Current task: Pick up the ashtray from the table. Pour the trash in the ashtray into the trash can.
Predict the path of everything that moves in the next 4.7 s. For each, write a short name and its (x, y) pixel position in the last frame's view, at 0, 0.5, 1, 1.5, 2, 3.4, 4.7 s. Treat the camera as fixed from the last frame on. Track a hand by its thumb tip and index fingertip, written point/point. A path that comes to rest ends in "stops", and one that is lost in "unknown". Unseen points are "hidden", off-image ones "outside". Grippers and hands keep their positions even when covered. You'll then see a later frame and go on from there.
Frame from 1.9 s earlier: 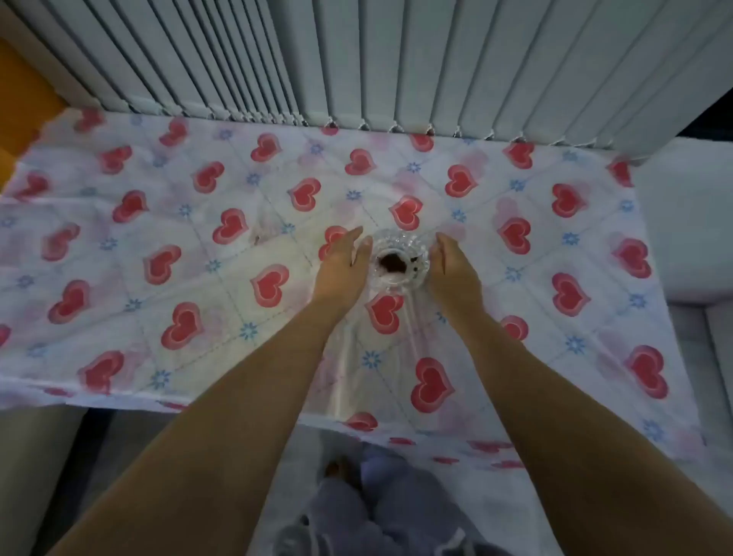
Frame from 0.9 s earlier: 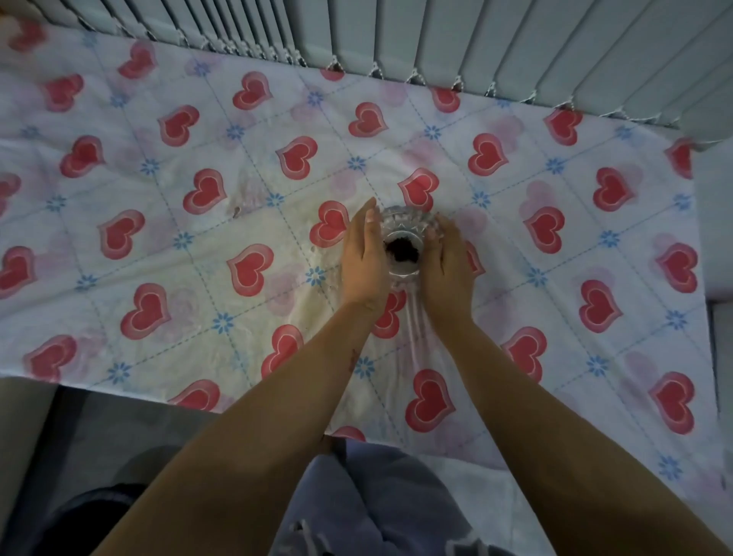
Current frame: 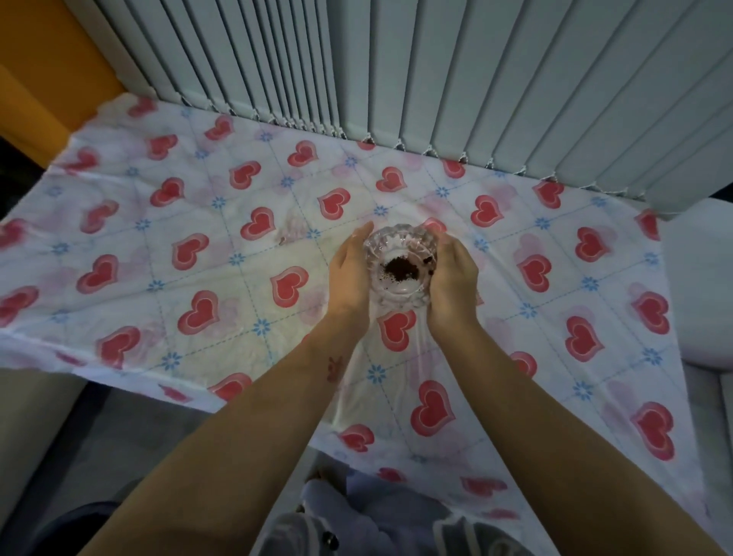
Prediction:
clear glass ashtray: (401, 265) (298, 300) (57, 523) outside outside outside outside
clump of dark brown trash: (401, 269) (297, 304) (58, 524) outside outside outside hidden
left hand: (366, 232)/(379, 224) (250, 277)/(270, 266) outside/(18, 489) outside outside outside outside
right hand: (439, 235)/(421, 231) (327, 260)/(305, 256) (65, 456)/(58, 453) outside outside (90, 547)/(80, 554) outside

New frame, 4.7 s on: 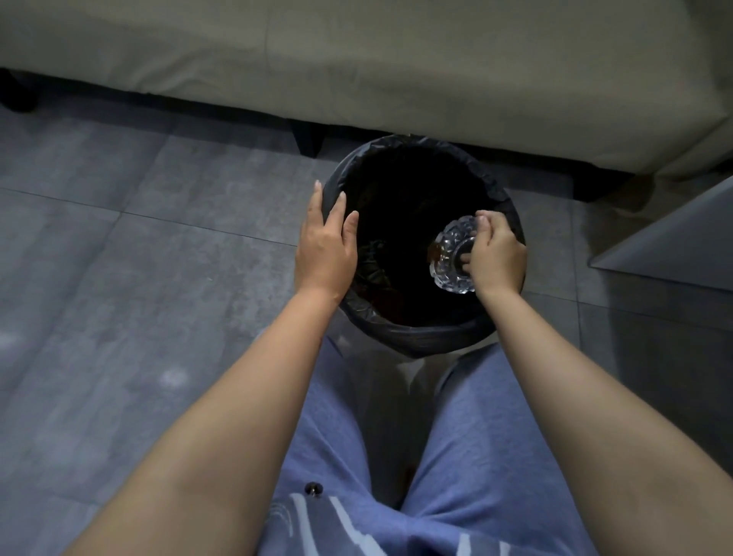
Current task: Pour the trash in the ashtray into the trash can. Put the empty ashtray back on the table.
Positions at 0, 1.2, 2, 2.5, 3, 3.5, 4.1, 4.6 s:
clear glass ashtray: (460, 254) (457, 261) (452, 250) (416, 244) (425, 228) hidden hidden hidden
left hand: (352, 216)/(339, 196) (345, 220)/(327, 194) (340, 236)/(314, 213) (377, 202)/(396, 206) (376, 181)/(405, 191) unknown
right hand: (479, 216)/(472, 215) (474, 221)/(466, 222) (494, 224)/(475, 221) (458, 217)/(438, 215) (472, 198)/(451, 188) unknown

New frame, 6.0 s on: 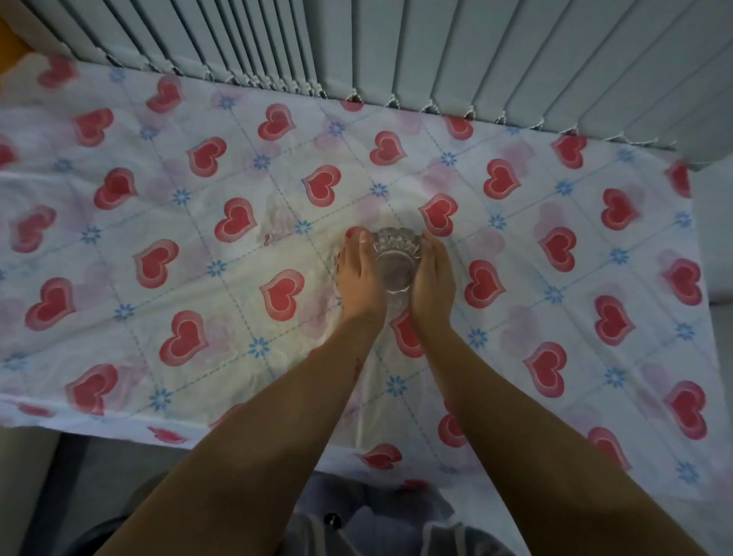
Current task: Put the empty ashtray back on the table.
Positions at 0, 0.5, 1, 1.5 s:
clear glass ashtray: (395, 263) (396, 265) (394, 270) (404, 220)
left hand: (362, 233)/(367, 231) (381, 252)/(364, 230) (388, 303)/(358, 257) (392, 247)/(366, 206)
right hand: (427, 244)/(422, 234) (417, 256)/(430, 241) (415, 301)/(438, 264) (420, 246)/(442, 218)

